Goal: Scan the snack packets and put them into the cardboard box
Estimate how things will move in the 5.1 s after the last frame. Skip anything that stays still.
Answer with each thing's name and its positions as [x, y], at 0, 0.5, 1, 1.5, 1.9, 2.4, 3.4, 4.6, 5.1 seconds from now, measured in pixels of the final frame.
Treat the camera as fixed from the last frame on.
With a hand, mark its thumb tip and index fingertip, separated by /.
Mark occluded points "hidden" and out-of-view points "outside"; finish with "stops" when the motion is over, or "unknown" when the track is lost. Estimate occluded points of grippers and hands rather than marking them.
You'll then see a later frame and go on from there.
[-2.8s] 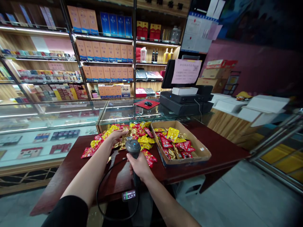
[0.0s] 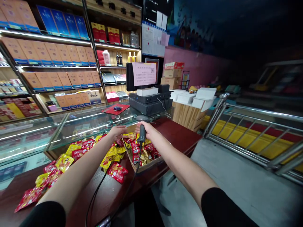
handheld barcode scanner: [143, 131] [120, 145] [104, 157] [100, 154] [100, 171] [102, 170] [93, 189] [104, 168] [129, 143]
red snack packet: hidden hidden hidden [92, 153] [83, 168] [86, 163] [90, 160] [91, 161] [114, 137]
left hand: [130, 128]/[126, 127] [99, 141]/[98, 138] [87, 165]/[90, 154] [90, 157]/[93, 151] [81, 166]/[86, 169] [86, 164]/[85, 165] [91, 161]/[87, 160] [91, 162]/[89, 163] [116, 140]/[115, 137]
right hand: [138, 123]/[138, 124] [115, 136]/[114, 136] [97, 153]/[99, 152] [94, 151]/[93, 150] [92, 170]/[93, 164] [94, 172]/[96, 167] [83, 193]/[88, 196] [94, 169]/[97, 168] [122, 135]/[121, 135]

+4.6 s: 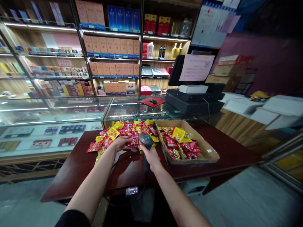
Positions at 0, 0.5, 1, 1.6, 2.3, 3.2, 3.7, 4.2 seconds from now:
handheld barcode scanner: [146, 148] [172, 134] [195, 127] [175, 133] [156, 155] [141, 147] [140, 145] [137, 158]
red snack packet: [134, 139] [159, 125] [185, 125] hidden hidden hidden hidden hidden
red snack packet: [151, 157] [151, 157] [151, 157] [151, 157] [148, 158] [125, 145] [130, 140] [132, 135]
left hand: [134, 139]/[131, 139] [160, 128]/[159, 125] [178, 119]/[175, 116] [159, 136]/[159, 131] [153, 165]/[152, 162] [128, 147]/[128, 144] [132, 136]/[127, 135] [135, 132]/[131, 133]
right hand: [140, 145]/[140, 146] [167, 126]/[165, 125] [193, 119]/[192, 119] [171, 128]/[170, 126] [150, 151]/[150, 150] [134, 145]/[135, 144] [135, 142]/[136, 140] [130, 157]/[131, 160]

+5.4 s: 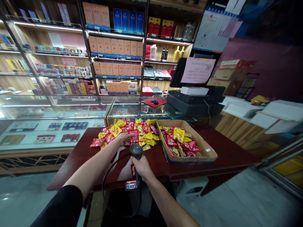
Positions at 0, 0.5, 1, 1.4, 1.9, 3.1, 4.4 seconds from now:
handheld barcode scanner: [137, 158] [138, 158] [145, 141] [160, 133] [191, 127] [138, 135] [147, 142]
red snack packet: hidden hidden [134, 137] [149, 129] [181, 121] hidden hidden
gold snack packet: hidden hidden hidden hidden hidden [126, 138] [133, 138]
right hand: [131, 157]/[132, 162] [131, 156]/[132, 161] [141, 136]/[141, 136] [156, 129]/[156, 129] [187, 122]/[186, 122] [134, 131]/[134, 132] [142, 140]/[142, 138]

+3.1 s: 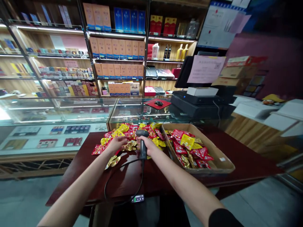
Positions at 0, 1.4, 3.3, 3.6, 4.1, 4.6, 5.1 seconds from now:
handheld barcode scanner: [143, 143] [153, 151] [147, 162] [147, 162] [154, 148] [192, 135] [199, 132]
gold snack packet: [130, 146] [138, 145] [139, 140] [140, 142] [143, 148] [179, 131] hidden
left hand: [129, 140]/[129, 137] [134, 142]/[132, 141] [141, 137]/[137, 138] unknown
right hand: [138, 138]/[138, 139] [148, 149]/[147, 146] [141, 161]/[143, 166] [141, 160]/[143, 167] [148, 143]/[147, 143] [186, 128]/[188, 130] [193, 126]/[195, 129]

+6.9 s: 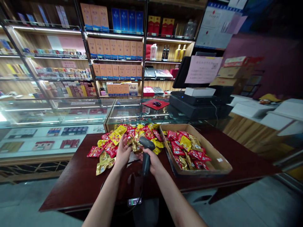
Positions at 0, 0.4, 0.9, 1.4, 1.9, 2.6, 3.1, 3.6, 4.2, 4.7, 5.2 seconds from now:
handheld barcode scanner: [147, 153] [147, 153] [141, 165] [141, 166] [141, 166] [142, 165] [152, 158] [174, 148] [196, 137] [145, 154] [141, 169]
gold snack packet: [134, 145] [136, 143] [136, 144] [136, 145] [136, 145] [137, 144] [141, 145] [184, 130] hidden hidden hidden
left hand: [131, 146]/[128, 135] [135, 139]/[134, 139] [135, 142]/[133, 141] [134, 142]/[132, 142] [135, 142]/[133, 142] [135, 142]/[134, 142] [142, 140]/[140, 140] [182, 126]/[182, 128] [175, 124]/[175, 125] [124, 153]/[124, 150] [127, 172]/[129, 171]
right hand: [143, 149]/[141, 145] [143, 151]/[143, 146] [133, 162]/[136, 165] [133, 164]/[136, 170] [134, 164]/[136, 169] [135, 162]/[136, 168] [146, 153]/[146, 156] unknown

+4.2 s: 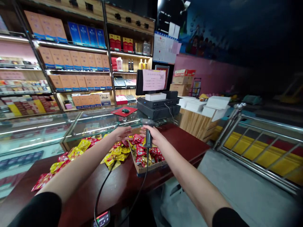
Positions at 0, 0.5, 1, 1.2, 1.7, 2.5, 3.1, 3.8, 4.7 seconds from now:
handheld barcode scanner: [148, 135] [102, 163] [103, 181] [110, 179] [108, 169] [106, 174] [95, 189] [94, 189] [135, 141]
gold snack packet: hidden hidden hidden [97, 173] [101, 168] [95, 159] [95, 160] [95, 159] [127, 138]
left hand: [132, 127]/[132, 128] [79, 169]/[82, 166] [86, 190]/[90, 188] [94, 185]/[99, 184] [100, 165]/[98, 167] [95, 152]/[96, 150] [96, 155]/[97, 155] [96, 154]/[98, 154] [129, 137]/[127, 138]
right hand: [144, 126]/[143, 127] [95, 160]/[93, 160] [97, 175]/[96, 178] [105, 173]/[103, 176] [104, 165]/[103, 163] [96, 172]/[99, 173] [83, 191]/[90, 192] [83, 190]/[87, 194] [130, 136]/[130, 137]

